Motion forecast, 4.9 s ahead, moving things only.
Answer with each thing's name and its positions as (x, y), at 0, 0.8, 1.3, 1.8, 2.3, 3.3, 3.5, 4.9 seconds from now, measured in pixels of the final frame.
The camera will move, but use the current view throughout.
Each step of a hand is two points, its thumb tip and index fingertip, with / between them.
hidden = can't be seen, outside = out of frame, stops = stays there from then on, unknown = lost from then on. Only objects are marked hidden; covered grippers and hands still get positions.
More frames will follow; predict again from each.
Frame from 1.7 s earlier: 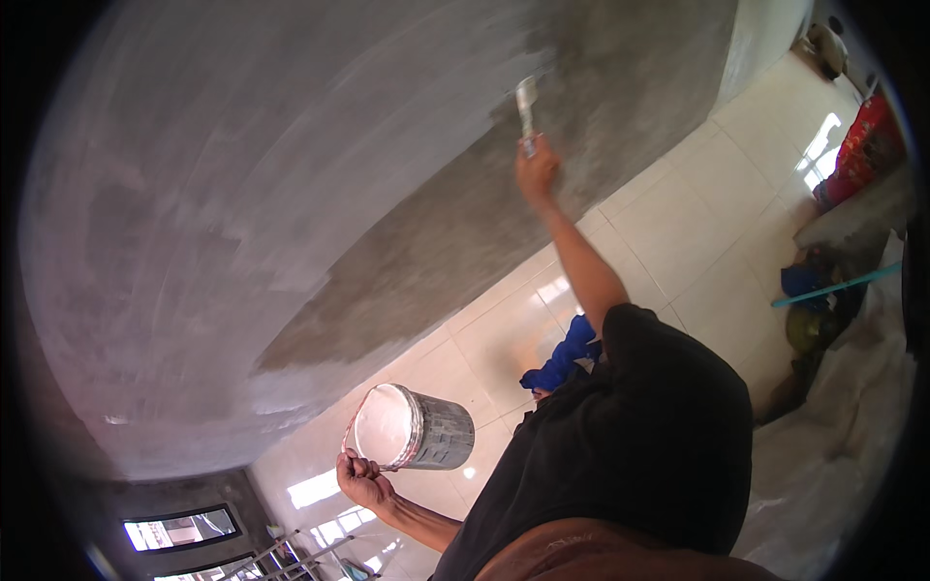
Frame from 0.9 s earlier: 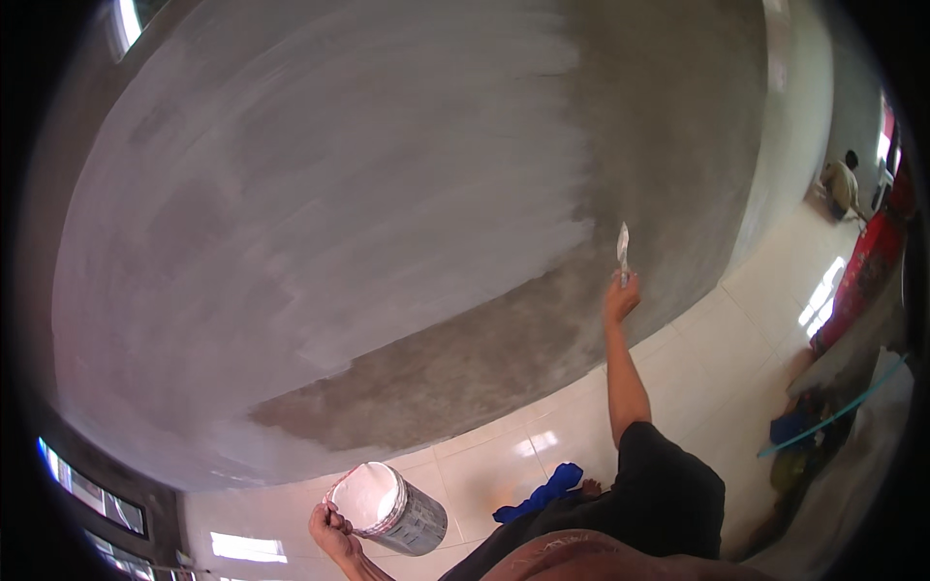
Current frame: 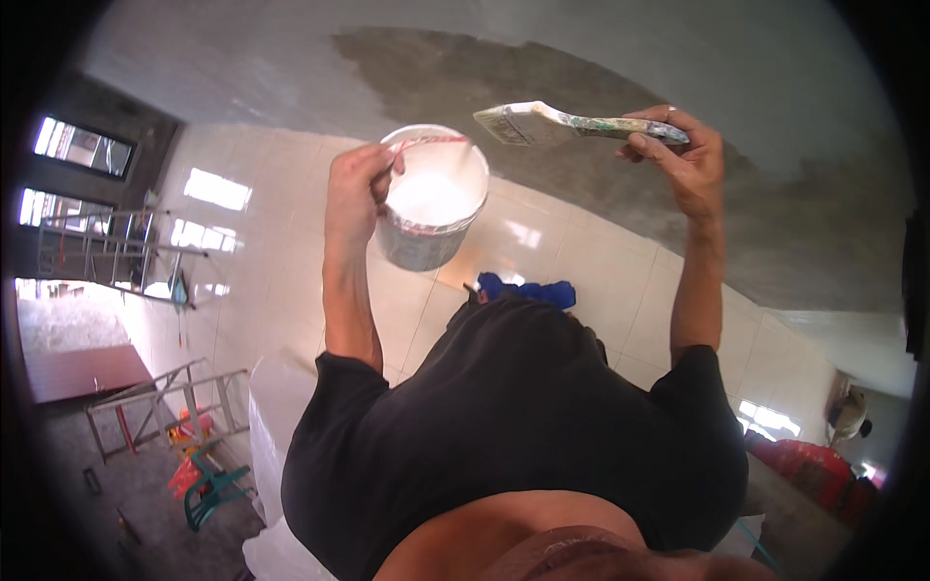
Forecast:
paint brush: (574, 126) (458, 197) (455, 187) (463, 155) (456, 176) (460, 193) (473, 173) (483, 164)
left hand: (386, 152)/(396, 172) (412, 142)/(418, 169) (409, 139)/(415, 166) (402, 145)/(409, 169) (401, 143)/(411, 165) (406, 145)/(411, 169) (408, 151)/(414, 175) (406, 161)/(414, 182)
right hand: (634, 134)/(629, 120) (487, 199)/(482, 189) (488, 196)/(481, 182) (481, 183)/(483, 172) (477, 170)/(478, 166) (485, 187)/(484, 185) (496, 190)/(497, 177) (492, 186)/(496, 170)

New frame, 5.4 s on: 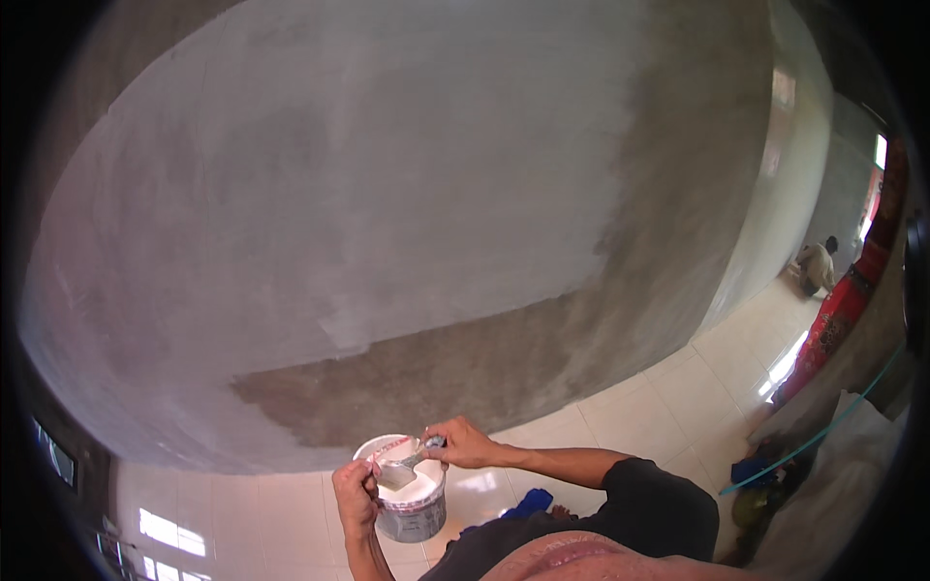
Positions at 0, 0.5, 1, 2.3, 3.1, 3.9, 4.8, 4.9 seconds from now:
white paint bucket: (405, 491) (410, 483) (410, 487) (447, 492) (411, 473) (424, 478) stops
paint brush: (410, 462) (421, 457) (418, 449) (453, 456) outside hidden outside outside
left hand: (366, 462)/(376, 474) (369, 448)/(379, 461) (369, 457)/(378, 469) (393, 474)/(408, 485) (374, 458)/(390, 464) (379, 465)/(392, 470) (376, 475)/(389, 479) (376, 477)/(389, 481)
right hand: (426, 455)/(425, 447) (435, 453)/(436, 443) (431, 458)/(432, 449) (468, 440)/(465, 437) outside outside outside outside

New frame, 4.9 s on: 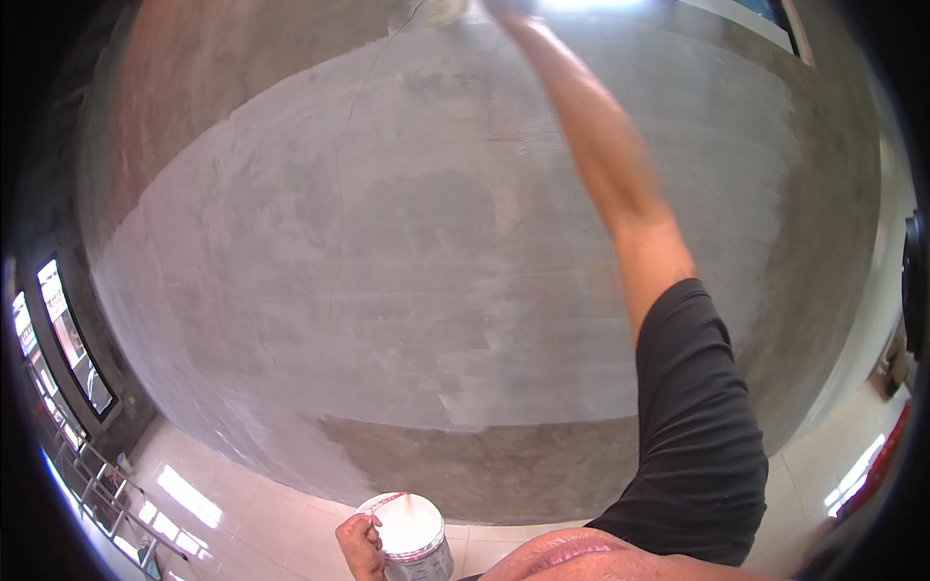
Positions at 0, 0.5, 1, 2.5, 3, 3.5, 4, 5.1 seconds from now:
white paint bucket: (410, 539) (411, 537) (407, 542) (396, 542) (393, 538) (433, 560) stops
paint brush: (448, 10) (478, 10) (508, 12) (677, 25) (456, 465) (453, 548) (454, 563) (464, 547)
left hand: (362, 520)/(372, 527) (370, 517)/(378, 524) (358, 519)/(366, 527) (356, 510)/(367, 523) (351, 505)/(360, 517) (406, 525)/(412, 542) (419, 528)/(425, 543) (416, 521)/(423, 537)
right hand: outside outside outside (725, 21)/(735, 36) (501, 440)/(495, 430) (473, 549)/(465, 538) (470, 564)/(462, 555) (475, 542)/(473, 533)

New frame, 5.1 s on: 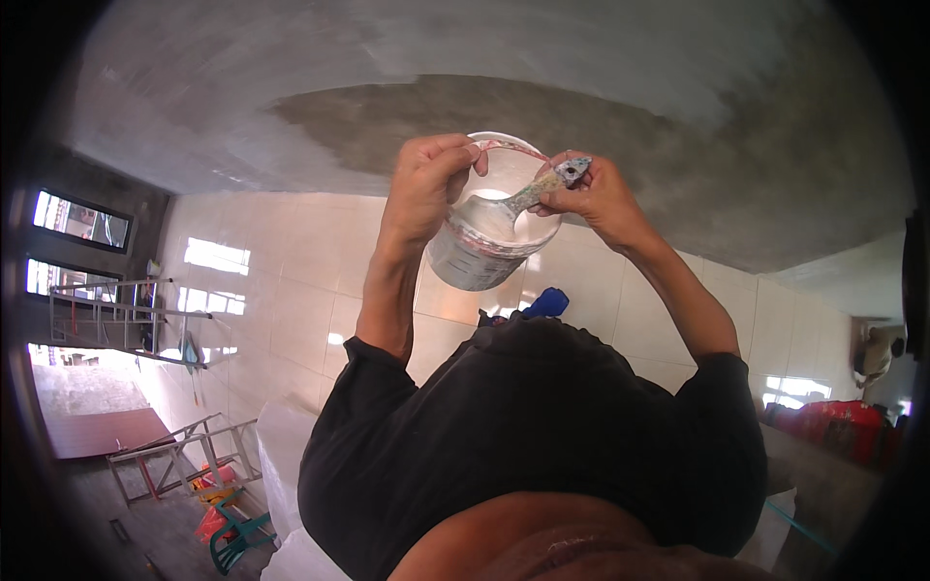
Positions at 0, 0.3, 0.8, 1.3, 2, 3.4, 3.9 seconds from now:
paint brush: (526, 198) (525, 188) (548, 181) (534, 191) (525, 200) (591, 97) hidden
left hand: (473, 145)/(479, 172) (474, 152)/(481, 179) (474, 156)/(480, 182) (470, 149)/(476, 174) (465, 149)/(472, 173) (432, 157)/(439, 175) (428, 172)/(442, 186)
right hand: (544, 191)/(540, 179) (540, 197)/(537, 178) (557, 203)/(556, 178) (556, 190)/(554, 176) (552, 191)/(550, 180) (627, 106)/(623, 102) unknown

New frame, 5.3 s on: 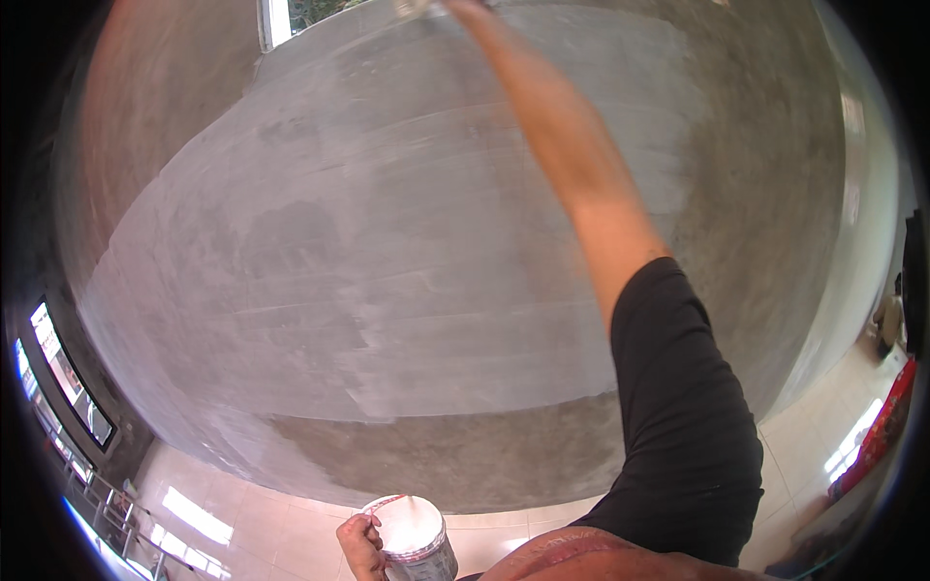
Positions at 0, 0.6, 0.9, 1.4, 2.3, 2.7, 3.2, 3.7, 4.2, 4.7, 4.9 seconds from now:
paint brush: (420, 7) outside outside outside hidden hidden hidden (351, 25) (405, 8) outside (586, 0)
right hand: outside outside (300, 17)/(301, 20) outside outside outside outside outside outside outside outside

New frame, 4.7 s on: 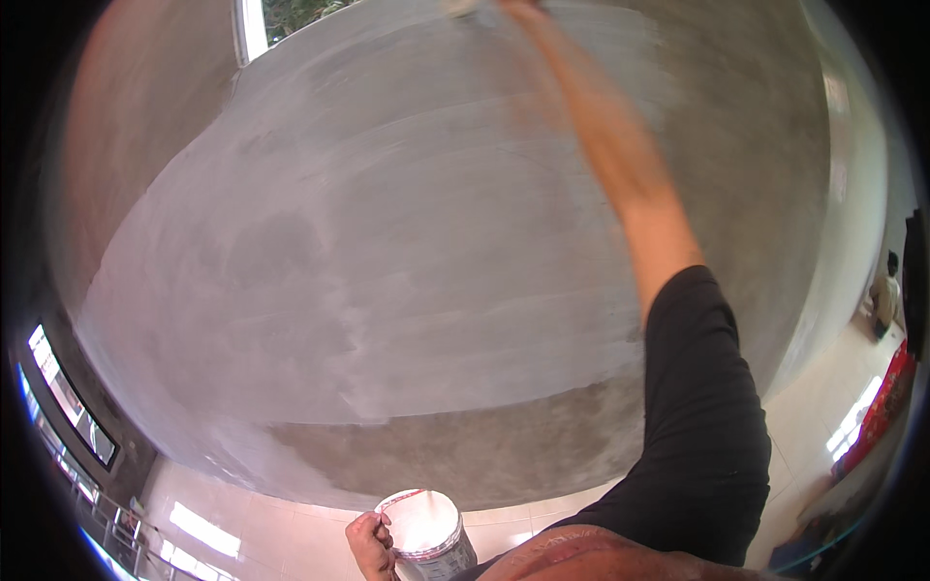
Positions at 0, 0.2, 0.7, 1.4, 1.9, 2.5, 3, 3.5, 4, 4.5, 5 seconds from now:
white paint bucket: (429, 536) (431, 533) (435, 533) (414, 518) (421, 518) (443, 519) (448, 505) (437, 509) (440, 508) (441, 503) (443, 500)
paint brush: (465, 6) (581, 8) (285, 68) (464, 423) (448, 498) (469, 514) (479, 489) (453, 497) (462, 494) (464, 486) (475, 475)
left hand: (374, 514)/(384, 522) (385, 516)/(395, 523) (390, 519)/(400, 525) (373, 506)/(382, 519) (383, 485)/(395, 500) (416, 484)/(427, 499) (429, 474)/(438, 489) (398, 475)/(408, 490) (406, 482)/(416, 497) (407, 465)/(418, 480) (410, 465)/(421, 479)
right hand: outside outside (291, 85)/(293, 79) (482, 410)/(484, 403) (468, 498)/(461, 487) (485, 515)/(469, 506) (485, 500)/(479, 486) (457, 500)/(461, 489) (475, 501)/(466, 490) (476, 483)/(479, 478) (479, 482)/(478, 471)

